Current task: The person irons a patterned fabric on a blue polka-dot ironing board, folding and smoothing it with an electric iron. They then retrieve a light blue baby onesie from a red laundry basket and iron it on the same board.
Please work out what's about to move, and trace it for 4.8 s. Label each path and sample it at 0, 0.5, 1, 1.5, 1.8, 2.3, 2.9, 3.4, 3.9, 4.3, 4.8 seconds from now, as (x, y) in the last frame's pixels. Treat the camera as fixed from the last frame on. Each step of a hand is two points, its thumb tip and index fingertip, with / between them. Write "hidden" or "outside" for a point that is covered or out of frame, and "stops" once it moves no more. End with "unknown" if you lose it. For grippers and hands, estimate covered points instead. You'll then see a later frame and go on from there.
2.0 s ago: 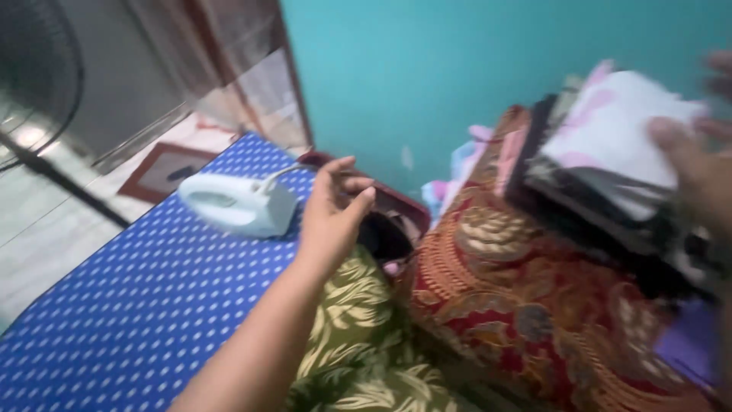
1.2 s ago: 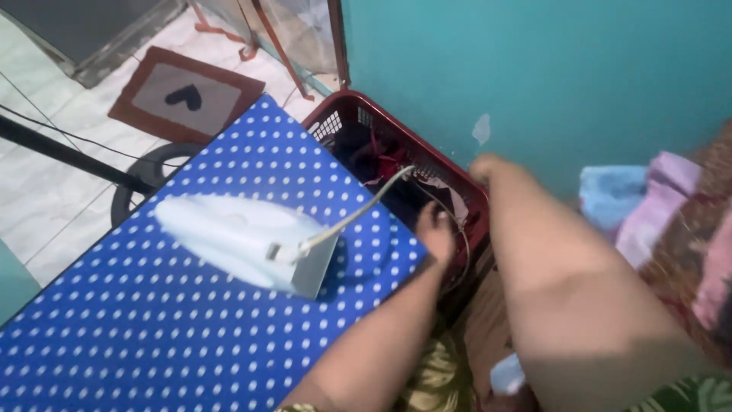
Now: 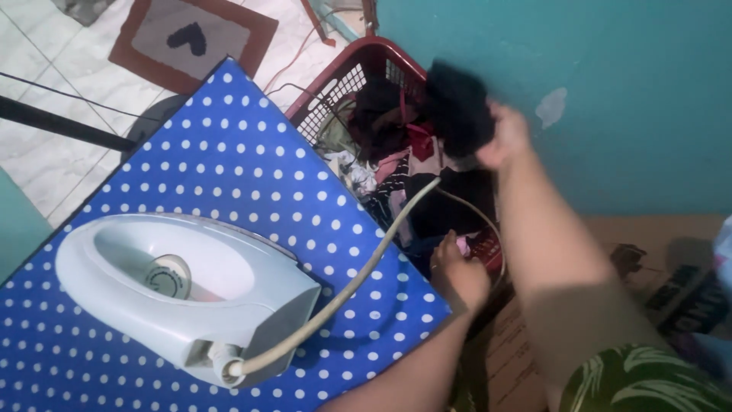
pink baby garment: hidden hidden hidden hidden (451, 178) (451, 178) (443, 166) (440, 184) (470, 234) (464, 236) (466, 224)
black folded garment: (455, 204) (455, 204) (455, 204) (455, 193) (471, 200) (505, 210) stops
dark blue garment: hidden hidden hidden hidden (441, 191) (441, 191) (458, 216) (447, 200) stops
left hand: (471, 257)/(448, 231) (459, 236)/(444, 229) (460, 232)/(448, 225) (463, 236)/(446, 230) (463, 234)/(459, 222) (456, 232)/(451, 221) (464, 235)/(442, 229) (457, 235)/(437, 225) (451, 237)/(429, 222) (440, 224)/(431, 209) (444, 216)/(428, 199)
right hand: (491, 101)/(470, 97) (432, 199)/(436, 202) (427, 217)/(431, 216) (436, 227)/(438, 224) (433, 232)/(434, 228) (433, 238)/(432, 233) (452, 196)/(444, 193) (450, 172)/(449, 166) (435, 239)/(429, 236) (432, 258)/(426, 257) (456, 196)/(449, 196)

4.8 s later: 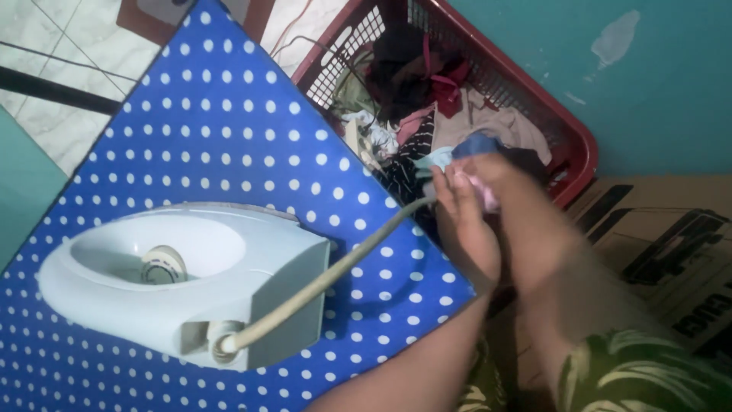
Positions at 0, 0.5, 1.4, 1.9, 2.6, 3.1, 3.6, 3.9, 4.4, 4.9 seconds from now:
white electric iron: (185, 283) (185, 283) (185, 283) (185, 283) (185, 283) (185, 283) (185, 283) (185, 283) (185, 283) (145, 172)
light blue baby top: (437, 161) (293, 222) outside outside outside outside outside outside outside outside
pink baby garment: (480, 190) (320, 284) outside outside stops
left hand: (456, 181)/(439, 163) (558, 272)/(562, 235) outside outside outside outside outside outside outside outside

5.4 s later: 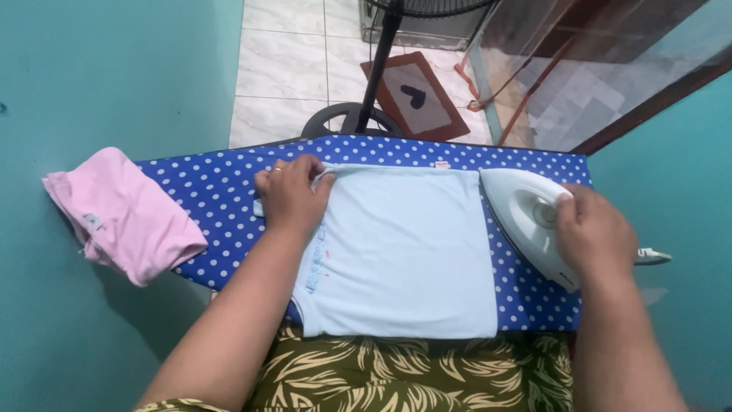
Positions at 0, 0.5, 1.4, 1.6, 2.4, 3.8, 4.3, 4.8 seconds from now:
white electric iron: (540, 223) (555, 212) (502, 201) (455, 208) (448, 184) (442, 184) (442, 184) (427, 203)
light blue baby top: (395, 250) (384, 251) (389, 253) (390, 258) (391, 253) (385, 250) (383, 250) (378, 248)
left hand: (332, 176)/(320, 171) (337, 179)/(338, 166) (329, 183)/(331, 171) (330, 184)/(334, 171) (379, 230)/(375, 229) (369, 227)/(364, 225) (361, 218)/(356, 214) (254, 241)/(238, 260)
right hand: (557, 197)/(566, 188) (449, 198)/(460, 174) (517, 184)/(534, 188) (451, 189)/(483, 183) (438, 157)/(474, 166) (434, 155)/(470, 165) (434, 155)/(469, 163) (419, 179)/(452, 166)

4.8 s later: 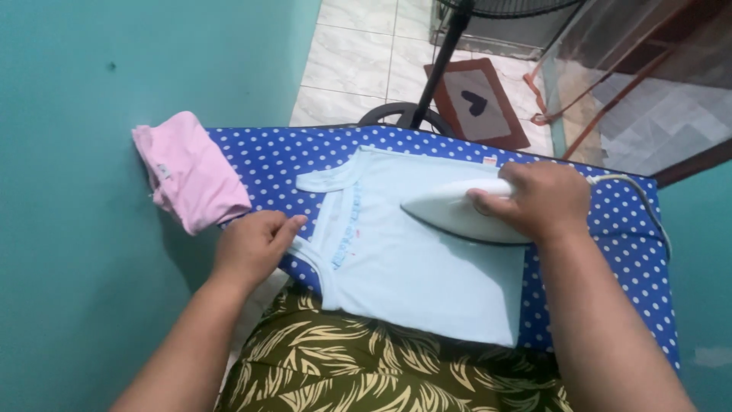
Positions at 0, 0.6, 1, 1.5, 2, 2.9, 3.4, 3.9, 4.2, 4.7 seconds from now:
white electric iron: (478, 212) (443, 197) (424, 192) (596, 239) (648, 243) (648, 243) (648, 243) (625, 249) (515, 245) (422, 213)
light blue baby top: (417, 250) (409, 260) (409, 246) (426, 249) (432, 253) (456, 262) (434, 257) (446, 258) (426, 257) (409, 260)
left hand: (302, 222)/(284, 238) (320, 194)/(316, 174) (313, 186)/(305, 176) (329, 180)/(325, 167) (402, 150)/(388, 149) (394, 173)/(402, 132) (388, 177)/(399, 158) (322, 210)/(323, 194) (310, 201)/(311, 188) (315, 206)/(317, 193)
right hand: (471, 187)/(507, 180) (438, 175)/(475, 178) (418, 169)/(456, 171) (603, 206)/(636, 220) (523, 194)/(530, 172) (587, 182)/(597, 178) (470, 210)/(498, 180) (631, 232)/(682, 237) (537, 226)/(555, 232) (423, 190)/(459, 192)

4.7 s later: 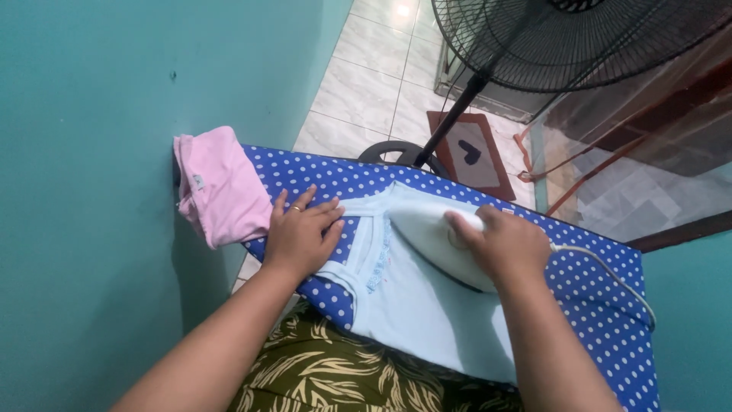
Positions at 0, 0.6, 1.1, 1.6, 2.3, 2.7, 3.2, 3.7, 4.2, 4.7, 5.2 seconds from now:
white electric iron: (455, 243) (474, 238) (384, 219) (473, 270) (520, 277) (495, 308) (530, 273) (533, 272) (575, 257) (523, 236) (531, 263)
light blue baby top: (426, 286) (430, 290) (420, 286) (435, 286) (442, 276) (445, 266) (448, 273) (450, 273) (460, 274) (450, 281) (444, 277)
left hand: (340, 224)/(341, 212) (336, 223)/(339, 208) (330, 218)/(324, 183) (351, 236)/(350, 219) (349, 228)/(353, 212) (392, 234)/(391, 222) (423, 240)/(419, 238) (397, 210)/(393, 213) (399, 226)/(394, 199) (416, 228)/(412, 194) (397, 240)/(399, 215)
right hand: (448, 221)/(477, 227) (474, 211)/(502, 215) (381, 201)/(416, 206) (473, 247)/(502, 253) (516, 253)/(544, 261) (497, 291)/(526, 294) (525, 248)/(553, 266) (525, 248)/(553, 266) (570, 230)/(596, 248) (509, 214)/(538, 221) (522, 235)/(550, 245)

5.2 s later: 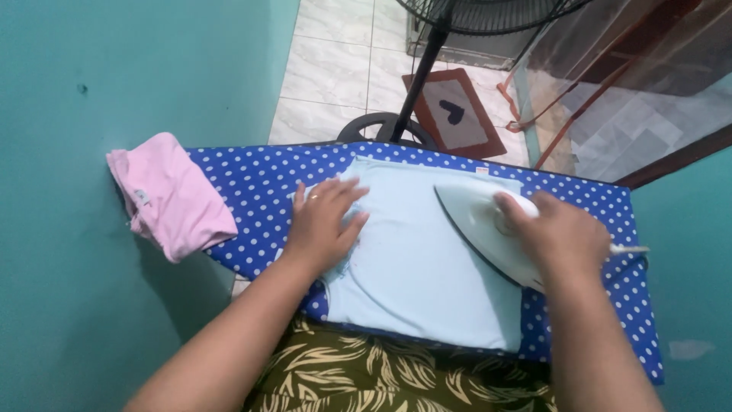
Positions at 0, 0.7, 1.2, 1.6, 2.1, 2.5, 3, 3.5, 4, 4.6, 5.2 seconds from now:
white electric iron: (498, 231) (399, 297) (482, 306) (390, 318) (444, 318) (406, 317) (497, 311) (509, 308) (470, 322) (487, 299) (343, 262)
light blue baby top: (417, 254) (409, 238) (405, 245) (405, 240) (405, 240) (412, 234) (410, 238) (419, 234) (412, 234) (415, 230) (432, 220)
left hand: (364, 223)/(364, 196) (309, 319)/(313, 313) (303, 318)/(303, 313) (306, 310)/(298, 291) (297, 289)/(301, 275) (322, 284)/(320, 274) (330, 272)/(325, 271) (274, 281)/(268, 296) (320, 300)/(318, 311) (321, 300)/(320, 305) (329, 310)/(328, 316)
right hand: (492, 200)/(525, 206) (396, 285)/(432, 271) (479, 287)/(513, 290) (389, 312)/(431, 303) (439, 308)/(481, 307) (410, 314)/(446, 295) (501, 294)/(533, 296) (515, 288)/(546, 288) (470, 312)/(500, 304) (492, 277)/(523, 280) (336, 246)/(380, 240)

